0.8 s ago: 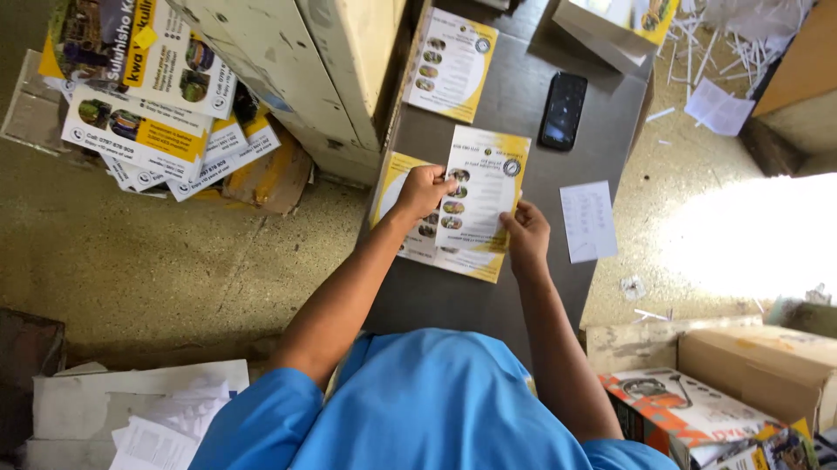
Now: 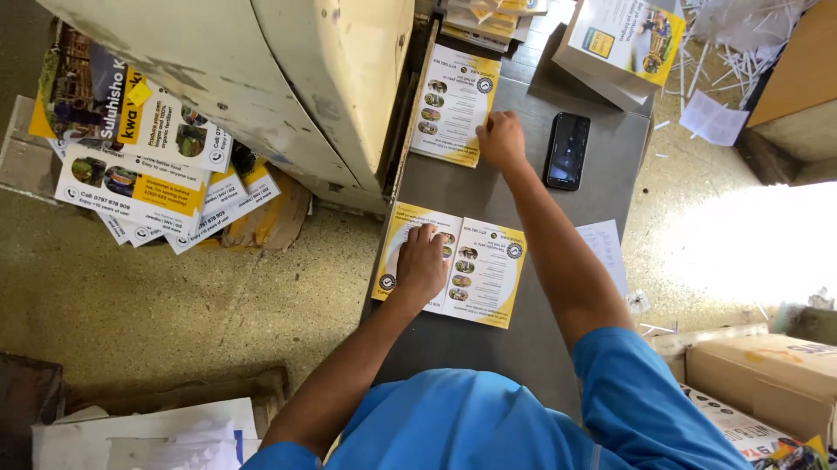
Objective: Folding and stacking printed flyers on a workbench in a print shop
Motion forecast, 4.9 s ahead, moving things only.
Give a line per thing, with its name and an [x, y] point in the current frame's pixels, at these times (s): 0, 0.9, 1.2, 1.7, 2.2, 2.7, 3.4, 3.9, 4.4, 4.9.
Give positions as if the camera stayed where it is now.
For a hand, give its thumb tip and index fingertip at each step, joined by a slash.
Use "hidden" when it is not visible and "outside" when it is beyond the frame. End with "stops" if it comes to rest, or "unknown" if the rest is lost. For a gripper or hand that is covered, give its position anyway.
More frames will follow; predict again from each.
yellow and white flyer bundle: [485, 273] [455, 357] [452, 388] [473, 382] [478, 377] [489, 375] [492, 282] [482, 270] [488, 274] [533, 169]
tall block of flyers with photo cover: [620, 44] [620, 44] [620, 44] [620, 44] [620, 44] [620, 44] [620, 44] [625, 37] [628, 44] [644, 62]
left hand: [443, 263]/[442, 243] [435, 394]/[421, 385] [417, 411]/[408, 403] [433, 413]/[426, 402] [446, 393]/[434, 389] [446, 373]/[435, 355] [445, 315]/[436, 293] [440, 302]/[425, 279] [442, 308]/[431, 289] [493, 209]/[481, 200]
right hand: [478, 131]/[486, 122] [477, 356]/[488, 308] [474, 366]/[487, 333] [506, 377]/[510, 365] [489, 376]/[497, 366] [502, 387]/[512, 375] [662, 153]/[656, 151] [669, 56]/[667, 37] [662, 80]/[658, 77] [659, 119]/[666, 117]

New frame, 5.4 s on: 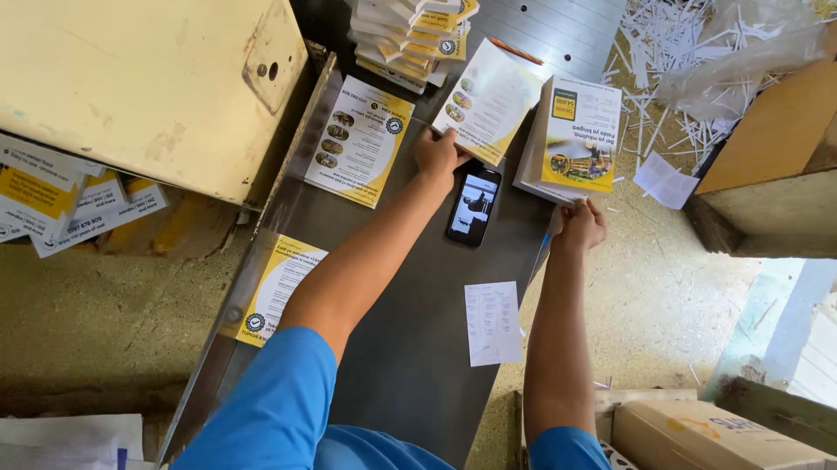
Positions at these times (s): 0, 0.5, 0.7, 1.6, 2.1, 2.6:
yellow and white flyer bundle: [358, 141] [358, 141] [358, 141] [387, 134] [402, 186] [385, 323]
left hand: [450, 129]/[439, 124] [451, 124]/[441, 127] [451, 128]/[446, 139] [311, 376]/[315, 358] [313, 340]/[319, 324] [325, 322]/[331, 304]
right hand: [579, 200]/[586, 200] [583, 201]/[591, 203] [601, 206]/[603, 211] [402, 139]/[410, 138] [428, 205]/[441, 198] [402, 338]/[420, 333]

